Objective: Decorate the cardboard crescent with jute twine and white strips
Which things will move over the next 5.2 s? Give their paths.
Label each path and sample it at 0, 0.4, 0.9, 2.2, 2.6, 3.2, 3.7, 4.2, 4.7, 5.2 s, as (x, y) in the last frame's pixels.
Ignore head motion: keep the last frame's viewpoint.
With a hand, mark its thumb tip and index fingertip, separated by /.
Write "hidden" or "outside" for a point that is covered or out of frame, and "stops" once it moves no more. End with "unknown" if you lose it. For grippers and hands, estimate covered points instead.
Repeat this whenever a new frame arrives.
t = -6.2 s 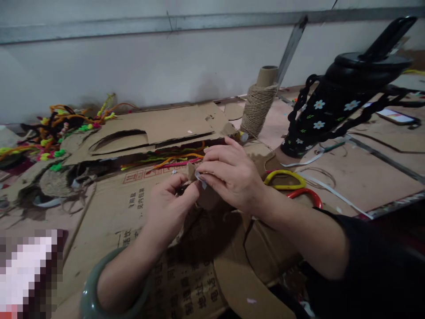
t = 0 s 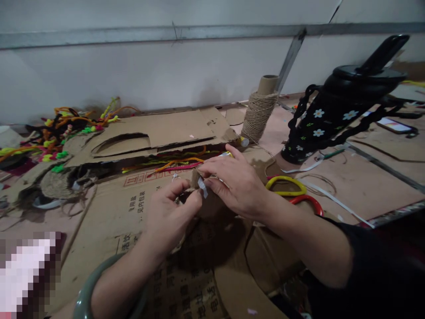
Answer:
left hand: (201, 191)/(199, 199) (206, 196)/(210, 201) (200, 188)/(204, 185) (201, 185)/(201, 180) (199, 183)/(200, 181) (204, 188)/(202, 191) (206, 190)/(201, 201) (205, 192)/(200, 203) (205, 191)/(201, 201) (203, 190)/(201, 199)
right hand: (205, 178)/(199, 174) (205, 183)/(205, 185) (205, 179)/(200, 175) (205, 185)/(195, 177) (206, 185)/(197, 176) (208, 180)/(201, 179) (207, 182)/(201, 181) (207, 182)/(205, 186) (206, 183)/(203, 184) (208, 182)/(215, 187)

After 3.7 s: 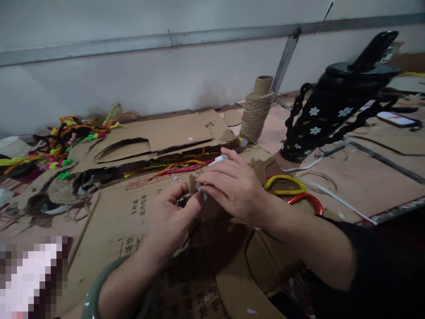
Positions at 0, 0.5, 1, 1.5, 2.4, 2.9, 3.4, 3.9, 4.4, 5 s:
right hand: (204, 183)/(198, 183) (204, 184)/(202, 187) (203, 184)/(201, 185) (205, 183)/(212, 188) (200, 190)/(195, 186) stops

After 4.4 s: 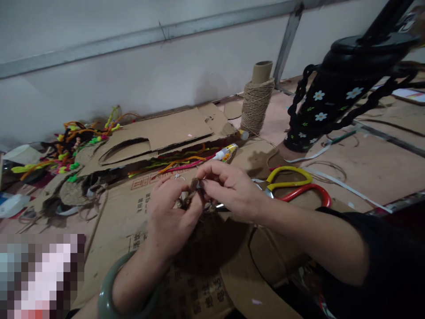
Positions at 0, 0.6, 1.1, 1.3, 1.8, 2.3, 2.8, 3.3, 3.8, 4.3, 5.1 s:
cardboard crescent with twine and white strips: (207, 203) (205, 203) (205, 204) (206, 204) (204, 204) (201, 191) (197, 191) (197, 196) (199, 194) (203, 190) (207, 191)
left hand: (197, 190)/(197, 195) (195, 190)/(197, 195) (194, 190)/(197, 192) (195, 190)/(196, 194) (194, 190)/(196, 194) (191, 185)/(192, 184) (188, 175)/(188, 174) (191, 177)/(189, 176) (188, 173)/(192, 179) (196, 182)/(198, 180) (200, 187)/(202, 180)
right hand: (204, 184)/(196, 183) (203, 182)/(194, 183) (198, 182)/(194, 184) (198, 183)/(194, 184) (203, 184)/(194, 183) (203, 174)/(194, 170) (201, 179)/(193, 172) (200, 185)/(190, 176) (201, 180)/(192, 174) (202, 177)/(196, 172) (203, 178)/(198, 178)

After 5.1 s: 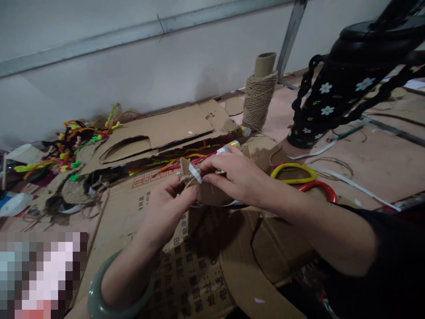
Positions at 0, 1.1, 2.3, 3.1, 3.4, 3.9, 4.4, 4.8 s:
left hand: (201, 186)/(203, 178) (196, 179)/(205, 174) (199, 185)/(195, 173) stops
right hand: (204, 175)/(199, 176) (208, 164)/(207, 163) (202, 172)/(202, 168) (203, 173)/(202, 170) (205, 170)/(203, 170) stops

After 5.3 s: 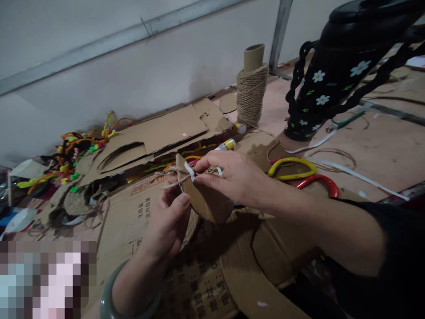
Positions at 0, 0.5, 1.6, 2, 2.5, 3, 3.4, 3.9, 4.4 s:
cardboard crescent with twine and white strips: (206, 197) (202, 197) (202, 202) (201, 204) (203, 204) (204, 208) (194, 202) (194, 201) (195, 198)
left hand: (188, 193)/(185, 183) (180, 188)/(181, 174) (189, 196)/(189, 180) (186, 194)/(186, 179) (181, 192)/(185, 181) (173, 185)/(184, 183) (163, 181)/(180, 177) (167, 181)/(180, 176) (165, 178)/(182, 175)
right hand: (195, 176)/(194, 175) (196, 172)/(193, 171) (203, 182)/(205, 189) (204, 180)/(203, 187) (204, 175)/(203, 182) (199, 175)/(197, 181) (197, 186)/(179, 182) (196, 183)/(178, 177) (199, 168)/(189, 165)

